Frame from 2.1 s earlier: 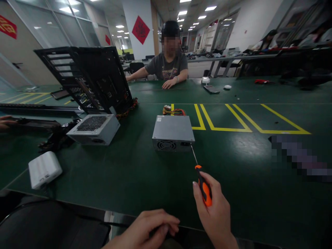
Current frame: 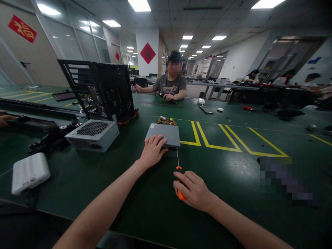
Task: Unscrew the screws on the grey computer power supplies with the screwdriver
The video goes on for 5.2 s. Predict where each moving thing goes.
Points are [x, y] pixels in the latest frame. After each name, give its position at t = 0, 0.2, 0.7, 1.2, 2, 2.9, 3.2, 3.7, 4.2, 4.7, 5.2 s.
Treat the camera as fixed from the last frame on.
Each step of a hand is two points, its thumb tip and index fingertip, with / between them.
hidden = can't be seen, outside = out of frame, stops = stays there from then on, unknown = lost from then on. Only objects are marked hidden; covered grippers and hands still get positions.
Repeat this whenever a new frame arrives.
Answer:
orange and black screwdriver: [179, 174] [178, 175] [181, 175] [180, 178] [183, 177] [184, 173] [184, 176] [190, 174] [184, 179] [186, 176] [194, 171]
left hand: [166, 149]/[167, 140] [169, 151]/[167, 140] [172, 150]/[167, 142] [172, 150]/[167, 141] [169, 157]/[172, 151] [167, 160]/[174, 152] [167, 162]/[174, 152] [167, 161]/[174, 153] [167, 154]/[170, 143] [168, 153]/[170, 145] [171, 152]/[169, 144]
right hand: [177, 187]/[174, 184] [175, 189]/[170, 183] [178, 186]/[175, 181] [177, 187]/[175, 181] [180, 186]/[178, 179] [182, 185]/[182, 178] [179, 186]/[181, 181] [187, 184]/[187, 178] [182, 189]/[180, 184] [185, 187]/[184, 183] [197, 175]/[195, 169]

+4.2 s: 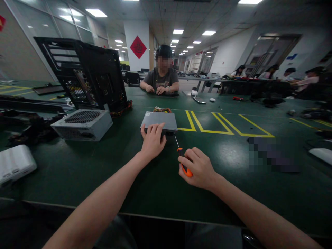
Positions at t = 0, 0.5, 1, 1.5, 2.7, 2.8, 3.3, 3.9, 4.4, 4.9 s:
orange and black screwdriver: [182, 156] [184, 153] [192, 145] [190, 147] [181, 154] stops
left hand: [163, 136]/[166, 125] [165, 135]/[166, 128] [168, 135]/[165, 127] [167, 136]/[166, 129] [165, 139]/[170, 136] [166, 136]/[169, 132] [169, 134]/[168, 127] [169, 134]/[168, 128] [168, 136]/[169, 132] [167, 140]/[171, 136]
right hand: [181, 165]/[178, 161] [184, 162]/[182, 159] [195, 149]/[192, 144] [191, 152]/[189, 148] [179, 165]/[178, 160] [178, 164]/[179, 161] [177, 164]/[178, 155] [181, 163]/[179, 158] [182, 160]/[181, 154] [178, 164]/[180, 154]

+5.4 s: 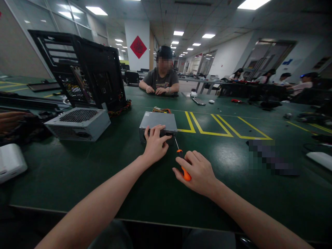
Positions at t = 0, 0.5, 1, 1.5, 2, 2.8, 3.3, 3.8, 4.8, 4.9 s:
left hand: [165, 142]/[171, 138] [163, 136]/[165, 126] stops

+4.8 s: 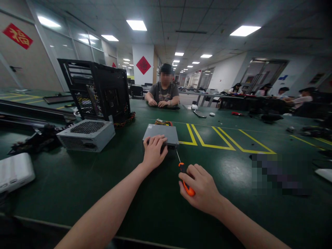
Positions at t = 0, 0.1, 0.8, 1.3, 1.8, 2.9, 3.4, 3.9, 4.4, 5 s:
left hand: [166, 147]/[168, 141] [166, 147]/[168, 141] [168, 149]/[169, 142] [168, 149]/[168, 141] [168, 152]/[171, 150] stops

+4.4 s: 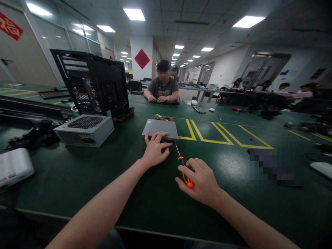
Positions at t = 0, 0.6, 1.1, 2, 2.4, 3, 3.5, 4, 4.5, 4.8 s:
right hand: [178, 178]/[179, 170] [181, 174]/[180, 172] [181, 173]/[179, 168] [179, 175]/[180, 170] [182, 173]/[180, 168] [183, 173]/[182, 168] [184, 172]/[183, 164] [184, 171]/[183, 165] [181, 175]/[180, 170] [179, 175]/[180, 165]

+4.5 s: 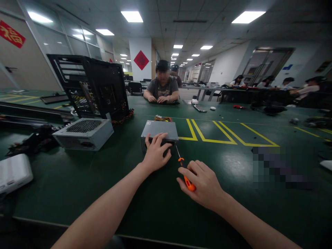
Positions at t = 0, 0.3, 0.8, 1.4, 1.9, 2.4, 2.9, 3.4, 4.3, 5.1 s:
left hand: [170, 150]/[172, 146] [172, 152]/[174, 146] [170, 153]/[174, 147] [150, 134]/[143, 126] [147, 133]/[145, 129] [156, 136]/[153, 125] [166, 145]/[165, 135] [170, 147]/[167, 138] [170, 149]/[173, 147] [168, 150]/[173, 147]
right hand: [181, 178]/[180, 173] [180, 179]/[180, 168] [180, 178]/[181, 172] [183, 177]/[180, 170] [185, 176]/[183, 169] [186, 175]/[184, 169] [186, 173]/[186, 166] [182, 176]/[181, 174] [185, 177]/[183, 171] [181, 179]/[183, 175]

